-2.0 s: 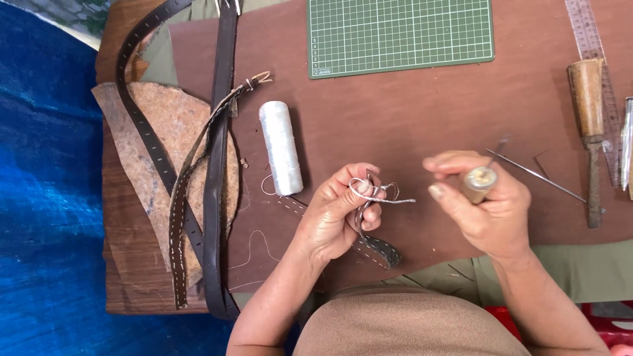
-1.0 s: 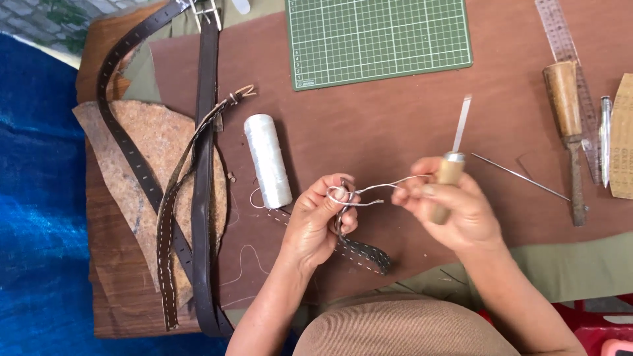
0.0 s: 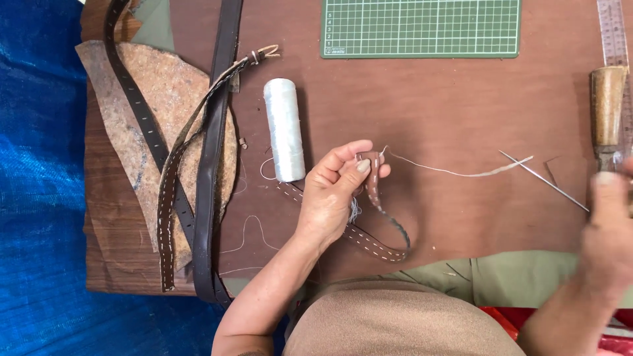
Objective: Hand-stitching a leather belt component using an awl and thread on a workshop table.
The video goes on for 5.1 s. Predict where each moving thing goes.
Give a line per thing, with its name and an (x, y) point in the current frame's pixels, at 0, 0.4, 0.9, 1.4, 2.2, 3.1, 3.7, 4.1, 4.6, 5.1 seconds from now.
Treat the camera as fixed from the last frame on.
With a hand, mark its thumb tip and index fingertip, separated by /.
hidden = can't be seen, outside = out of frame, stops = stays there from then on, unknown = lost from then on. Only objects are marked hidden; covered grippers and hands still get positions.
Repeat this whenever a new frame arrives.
brown leather strap with white stitching: (388, 253) (389, 255) (381, 269) (381, 274) (383, 271) (384, 270) (387, 271) stops
small wooden-handled awl blade: (608, 168) (422, 209) (426, 205) (438, 196) (434, 190) (409, 182) (410, 182) (412, 182) hidden hidden
left hand: (366, 162)/(368, 142) (383, 169)/(381, 143) (396, 174)/(394, 153) (394, 177)/(386, 150) (392, 178)/(396, 157) (397, 185)/(391, 156) (400, 185)/(393, 156) (404, 186)/(395, 158) (411, 184)/(419, 174) (409, 191)/(421, 177)
right hand: (576, 183)/(583, 173) (393, 213)/(402, 207) (399, 210)/(409, 197) (431, 199)/(427, 182) (435, 191)/(429, 184) (419, 185)/(411, 180) stops

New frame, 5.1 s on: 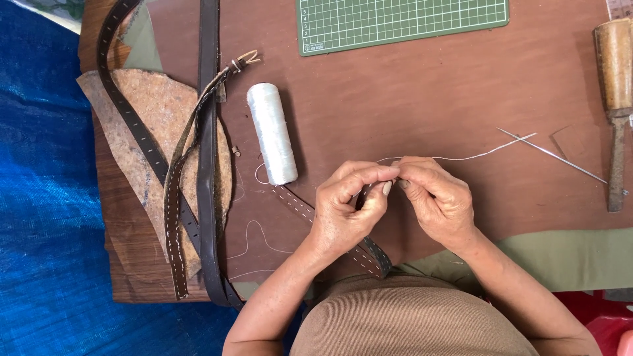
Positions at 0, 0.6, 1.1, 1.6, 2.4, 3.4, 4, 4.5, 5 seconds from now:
small wooden-handled awl blade: hidden hidden (415, 175) (419, 175) (420, 177) (420, 176) (429, 174) (431, 176) (410, 170)
left hand: (387, 184)/(395, 168) (389, 186)/(398, 171) (396, 187)/(406, 171) (405, 191)/(415, 175) (403, 197)/(415, 181) (413, 195)/(423, 183) (415, 179)/(421, 163) (419, 178)/(421, 159) (400, 175)/(395, 152)
right hand: (401, 176)/(394, 174) (403, 177)/(396, 174) (416, 188)/(414, 187) (422, 185)/(421, 188) (429, 197)/(424, 203) (434, 197)/(428, 203) (427, 191)/(435, 179) (447, 178)/(435, 167) (417, 174)/(415, 170)

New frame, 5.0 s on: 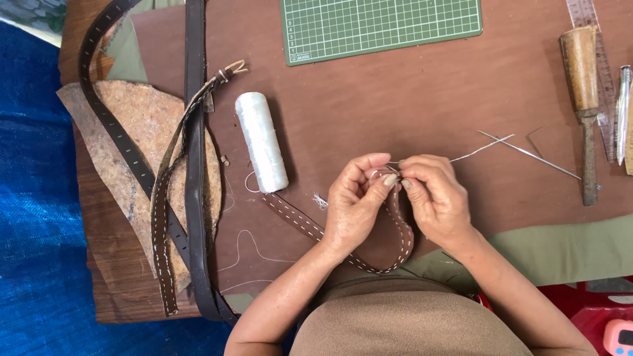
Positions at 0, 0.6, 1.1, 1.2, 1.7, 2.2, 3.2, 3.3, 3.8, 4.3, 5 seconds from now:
small wooden-handled awl blade: (398, 173) (403, 183) (407, 191) (407, 191) (405, 191) (407, 194) (406, 202) (401, 202) (400, 195) (406, 185) (415, 187)
left hand: (389, 178)/(383, 156) (373, 175)/(370, 167) (385, 184)/(386, 169) (385, 183)/(386, 168) (386, 186)/(387, 172) (396, 200)/(395, 177) (395, 205)/(398, 190) (388, 202)/(395, 189) (380, 200)/(390, 191) (389, 199)/(399, 190) (404, 204)/(411, 194)
right hand: (405, 177)/(402, 173) (443, 192)/(438, 169) (417, 206)/(410, 188) (416, 206)/(410, 188) (413, 206)/(407, 190) (413, 207)/(407, 192) (411, 207)/(402, 193) (403, 200)/(393, 193) (397, 195)/(394, 187) (407, 199)/(403, 194) (419, 201)/(417, 201)

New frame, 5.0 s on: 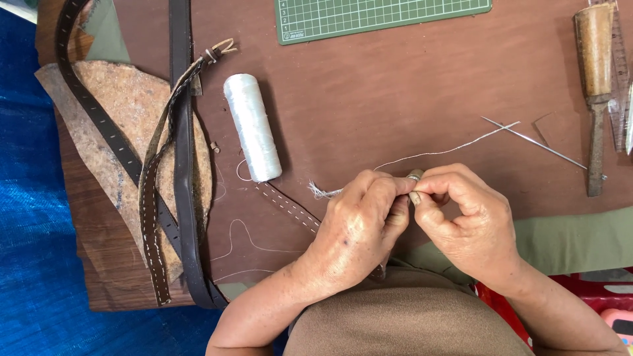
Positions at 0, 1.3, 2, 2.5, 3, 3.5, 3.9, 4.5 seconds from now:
brown leather strap with white stitching: (378, 271) (380, 267) (383, 271) (379, 273) (386, 266) (395, 262) (400, 263) (385, 269)
left hand: (402, 196)/(410, 186) (414, 195)/(413, 202) (412, 187)/(416, 193) (409, 174)/(413, 176) (418, 168)/(427, 175) (415, 175)/(425, 184) (417, 177)/(427, 184) (406, 164)/(417, 169)
right hand: (418, 192)/(415, 193) (431, 203)/(426, 204) (434, 194)/(428, 195) (423, 192)/(426, 190) (426, 190)/(424, 196) (427, 194)/(424, 205) (429, 198)/(425, 210) (423, 192)/(420, 197)

